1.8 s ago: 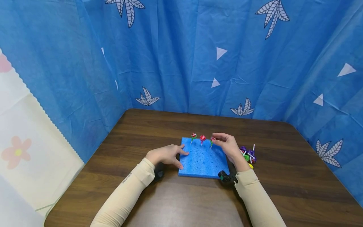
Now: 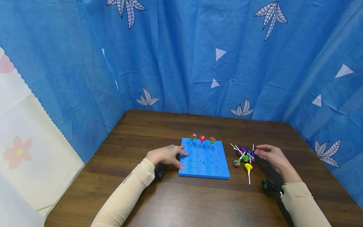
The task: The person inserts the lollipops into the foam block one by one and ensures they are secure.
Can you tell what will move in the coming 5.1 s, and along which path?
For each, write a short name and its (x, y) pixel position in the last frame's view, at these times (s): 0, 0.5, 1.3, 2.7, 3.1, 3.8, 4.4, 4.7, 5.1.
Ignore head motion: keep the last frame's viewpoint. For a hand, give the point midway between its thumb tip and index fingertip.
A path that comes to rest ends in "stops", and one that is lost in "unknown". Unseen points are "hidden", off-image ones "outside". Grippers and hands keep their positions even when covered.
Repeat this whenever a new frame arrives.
purple wrapped lollipop: (253, 160) (252, 159) (254, 155) (246, 143) (243, 142) (237, 138) (231, 137) (227, 135) (221, 134)
right hand: (256, 151) (255, 158) (256, 156) (247, 143) (245, 143) (239, 139) (234, 137) (230, 134) (224, 132)

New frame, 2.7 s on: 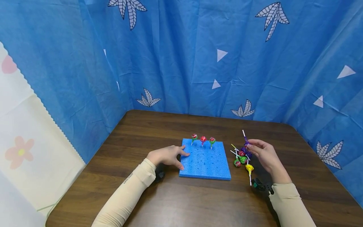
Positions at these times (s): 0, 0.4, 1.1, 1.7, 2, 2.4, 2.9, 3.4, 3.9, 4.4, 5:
purple wrapped lollipop: (247, 144) (244, 143) (238, 139) (232, 137) (228, 136) (222, 135) (216, 133) (205, 134) (199, 137) (195, 139) (193, 141)
right hand: (248, 144) (246, 144) (240, 140) (235, 137) (231, 135) (225, 133) (218, 131) (207, 131) (199, 136) (194, 139) (193, 141)

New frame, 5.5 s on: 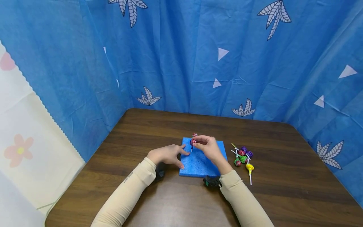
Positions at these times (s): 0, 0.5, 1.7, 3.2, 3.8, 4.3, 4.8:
right hand: (192, 142) (192, 143) (213, 129) (247, 145) (246, 148) (246, 147) (244, 140)

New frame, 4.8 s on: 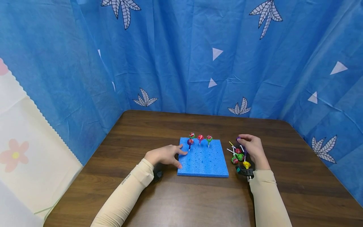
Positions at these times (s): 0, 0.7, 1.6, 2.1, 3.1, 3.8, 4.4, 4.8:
purple wrapped lollipop: (239, 140) (236, 133) (227, 131) (218, 134) (208, 140) (204, 143) stops
right hand: (240, 138) (237, 130) (227, 129) (219, 131) (208, 139) (204, 142) (202, 144) (201, 144)

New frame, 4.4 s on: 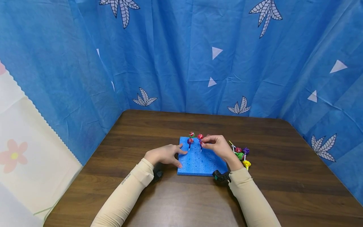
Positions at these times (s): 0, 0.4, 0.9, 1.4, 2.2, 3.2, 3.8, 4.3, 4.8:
right hand: (201, 144) (201, 144) (203, 143) (217, 132) (243, 132) (249, 150) (248, 150) (249, 149) (251, 147)

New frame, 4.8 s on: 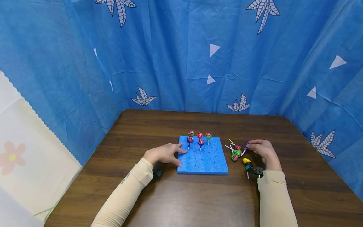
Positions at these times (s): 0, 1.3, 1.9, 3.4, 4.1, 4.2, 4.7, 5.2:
purple wrapped lollipop: (248, 146) (237, 135) (229, 134) (213, 141) (211, 142) stops
right hand: (249, 145) (239, 132) (230, 131) (213, 140) stops

